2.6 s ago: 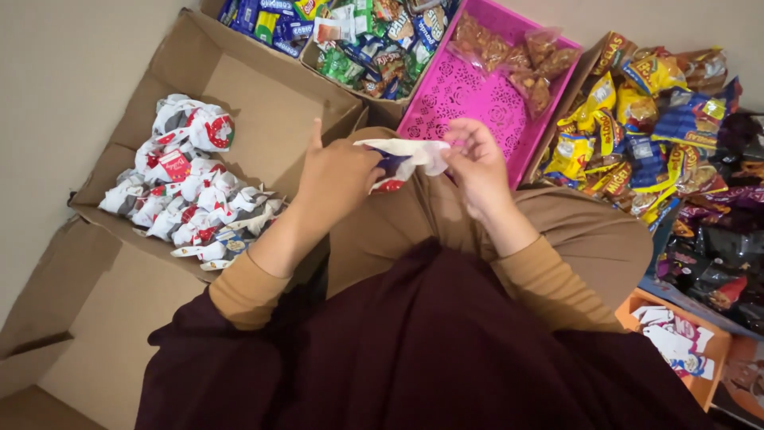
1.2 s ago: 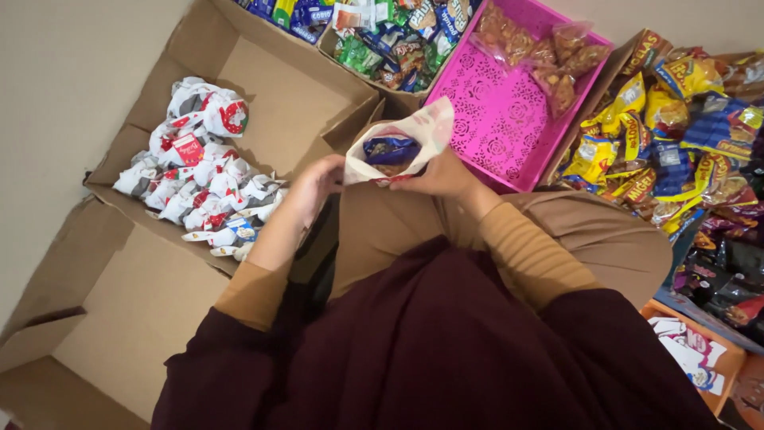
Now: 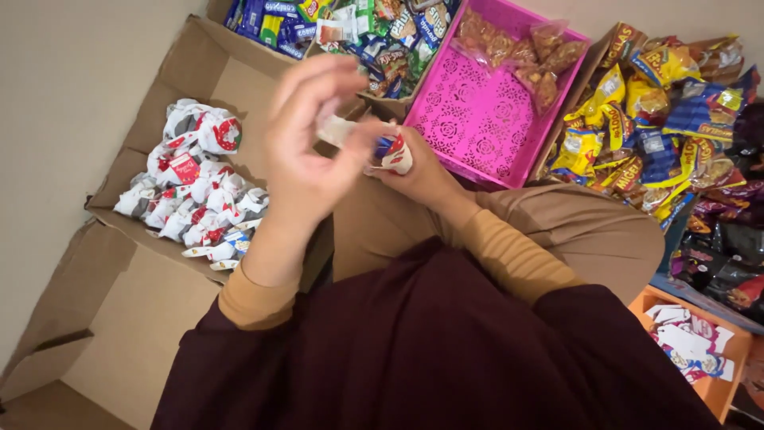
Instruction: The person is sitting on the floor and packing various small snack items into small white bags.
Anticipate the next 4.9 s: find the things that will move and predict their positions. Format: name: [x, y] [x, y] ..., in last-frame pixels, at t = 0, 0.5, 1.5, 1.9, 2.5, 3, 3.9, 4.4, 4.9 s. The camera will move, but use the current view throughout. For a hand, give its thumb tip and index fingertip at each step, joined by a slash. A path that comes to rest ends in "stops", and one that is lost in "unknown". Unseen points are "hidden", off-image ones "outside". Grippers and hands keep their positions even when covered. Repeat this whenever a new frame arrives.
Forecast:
white strawberry-print bag: [384, 150] [446, 156] [745, 323] [741, 315] [743, 310] [742, 310] [736, 318] [714, 313] [726, 331]
small paper gift tag: hidden hidden hidden hidden hidden [627, 341] [726, 304] outside [752, 337]
left hand: [387, 118]/[367, 78] [475, 145]/[474, 141] [743, 306]/[754, 301] [734, 291]/[740, 283] [735, 290]/[742, 285] [734, 288]/[741, 284] [738, 310]/[758, 312] [737, 319]/[745, 319] [749, 329]/[739, 326]
right hand: [368, 176]/[382, 133] [409, 171]/[437, 129] [649, 379]/[652, 371] [635, 357]/[655, 363] [634, 351]/[642, 357] [632, 349]/[637, 351] [762, 346]/outside [722, 333]/outside [744, 334]/outside

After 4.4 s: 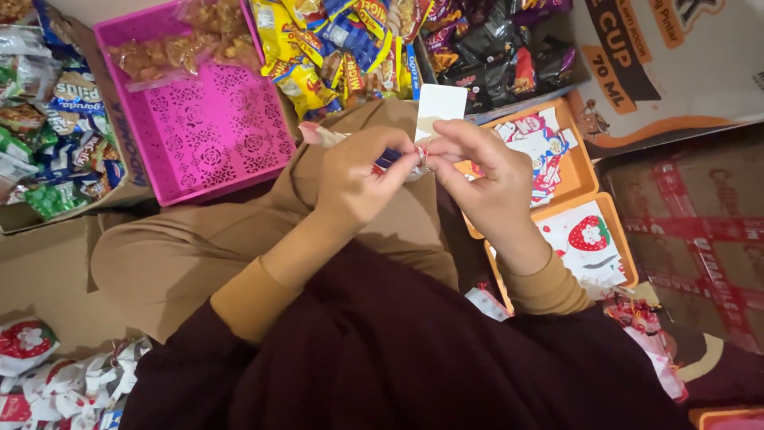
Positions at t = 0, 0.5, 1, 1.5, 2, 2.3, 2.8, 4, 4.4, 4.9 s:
white strawberry-print bag: [396, 161] [408, 169] [409, 162] [391, 163] [400, 163] [402, 169] [393, 168] [400, 174] [402, 174] [413, 178]
small paper gift tag: [441, 111] [432, 152] [430, 164] hidden hidden hidden hidden hidden [429, 147] [415, 150]
left hand: [414, 149]/[413, 146] [414, 154]/[411, 156] [419, 171]/[417, 164] [341, 173]/[308, 120] [377, 150]/[396, 139] [401, 165]/[401, 126] [398, 154]/[389, 149] [388, 138]/[394, 138] [362, 132]/[367, 133] [417, 217]/[422, 144]
right hand: [425, 163]/[436, 125] [430, 154]/[447, 113] [434, 148]/[459, 112] [444, 152]/[463, 121] [437, 144]/[420, 140] [407, 159]/[400, 148] [402, 168]/[403, 131] [407, 171]/[413, 165] [432, 207]/[437, 200] [457, 161]/[456, 142]

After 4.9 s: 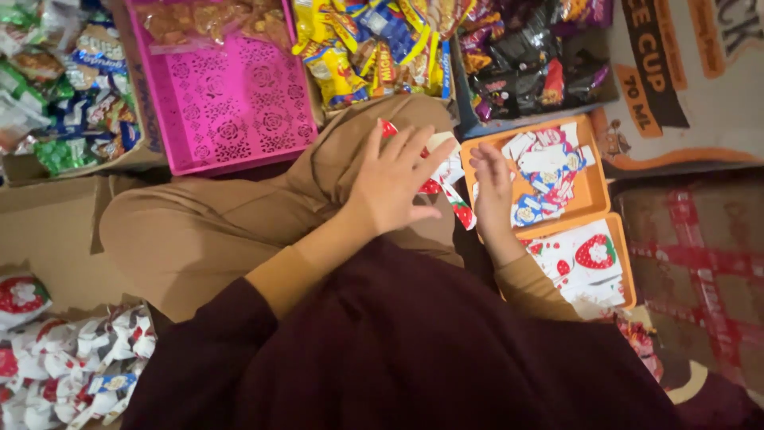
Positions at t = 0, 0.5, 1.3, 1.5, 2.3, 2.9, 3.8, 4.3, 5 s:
white strawberry-print bag: [437, 173] [322, 169] [28, 329] [27, 324] [50, 336] [0, 360] stops
white strawberry-print bag: [580, 260] [580, 260] [580, 260] [580, 260] [580, 260] [580, 260] [580, 260] [580, 260] [560, 270]
left hand: [435, 212]/[452, 140] [335, 190]/[298, 138] [63, 317]/[10, 331] [43, 332]/[8, 339] [50, 294]/[19, 295] [117, 267]/[89, 254] [167, 200]/[153, 195] [165, 189]/[156, 191] [153, 200]/[142, 197]
right hand: [480, 163]/[480, 145] [426, 154]/[440, 124] unknown

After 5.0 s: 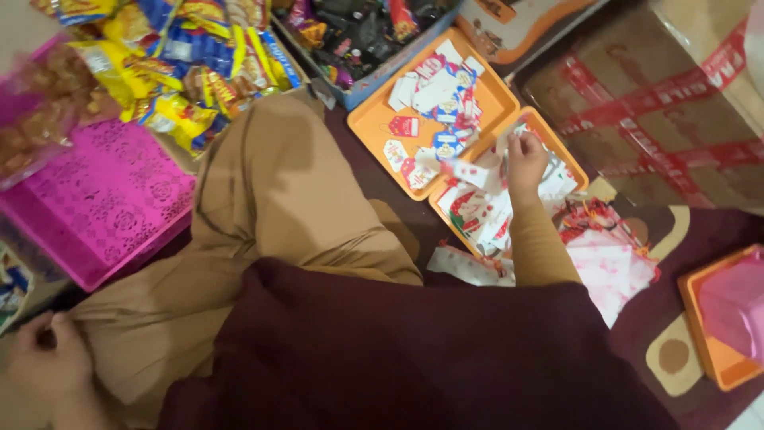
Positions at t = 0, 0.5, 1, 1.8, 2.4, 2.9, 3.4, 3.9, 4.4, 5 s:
white strawberry-print bag: [501, 167] [338, 145] [151, 244] [76, 357] [119, 330] [90, 359] [99, 334] [85, 359] [119, 341] [86, 355]
left hand: [59, 316]/[48, 318] [168, 235]/[171, 222] [178, 259]/[144, 252] [55, 345]/[39, 351] [80, 332]/[102, 337] [67, 342]/[54, 335] [116, 365]/[75, 351] [43, 357]/outside [110, 332]/[70, 336] [28, 361]/outside
right hand: [514, 137]/[514, 147] [344, 125]/[349, 132] [166, 238]/[172, 219] [97, 285]/[67, 278] [122, 258]/[127, 243] [105, 328]/[84, 320] [104, 282]/[109, 274] [103, 339]/[91, 299] [127, 284]/[124, 280] [101, 284]/[94, 280]

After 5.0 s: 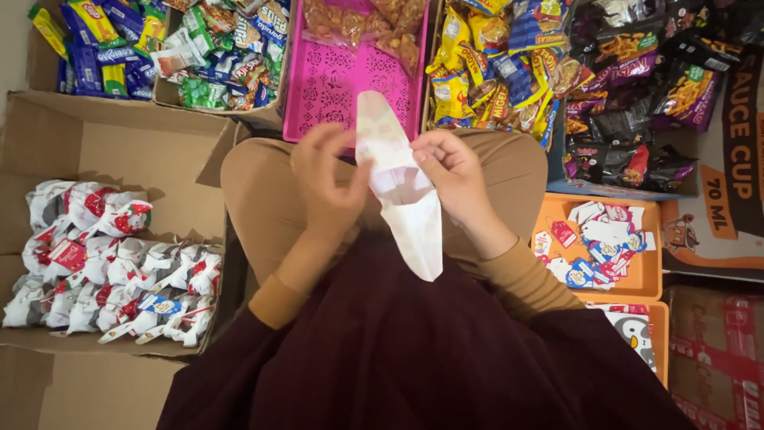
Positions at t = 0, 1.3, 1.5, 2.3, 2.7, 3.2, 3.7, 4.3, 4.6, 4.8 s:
white strawberry-print bag: [400, 188] [390, 157] [395, 159] [398, 155] [380, 142] [365, 117] [342, 66] [320, 58] [321, 62] [324, 67]
clear packet of brown snacks: [333, 21] [333, 21] [333, 21] [333, 21] [333, 21] [333, 21] [333, 21] outside outside [340, 1]
left hand: [375, 158]/[356, 135] [396, 177]/[370, 143] [351, 159]/[343, 137] [415, 185]/[379, 141] [361, 133]/[352, 132] [335, 111]/[328, 107] [315, 69]/[309, 66] [302, 70]/[298, 64] [306, 69]/[294, 63] [306, 75]/[299, 72]
right hand: [415, 151]/[414, 145] [416, 174]/[407, 169] [411, 170]/[407, 158] [420, 168]/[411, 152] [390, 151]/[408, 121] [395, 111]/[397, 83] [356, 15]/[348, 9] [316, 1]/outside outside [335, 17]/outside

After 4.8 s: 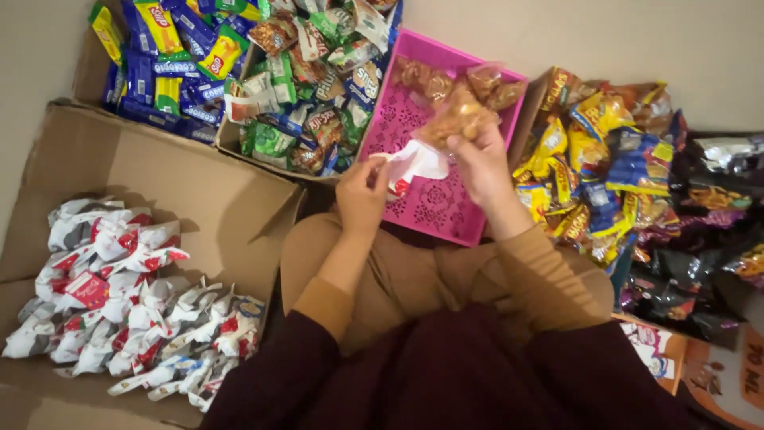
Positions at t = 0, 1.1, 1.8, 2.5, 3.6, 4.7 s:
white strawberry-print bag: [412, 165] [341, 291] [338, 285] [334, 272] [328, 272] [346, 285]
clear packet of brown snacks: [455, 119] [367, 277] hidden hidden [338, 275] [327, 287]
left hand: [390, 167]/[385, 163] [315, 274]/[309, 274] [347, 299]/[346, 301] [336, 304]/[324, 258] [344, 315]/[334, 310] [288, 282]/[281, 283]
right hand: [446, 134]/[464, 118] [354, 293]/[366, 268] [350, 280]/[356, 270] [349, 262]/[338, 248] [361, 259]/[333, 252] [330, 185]/[312, 185]

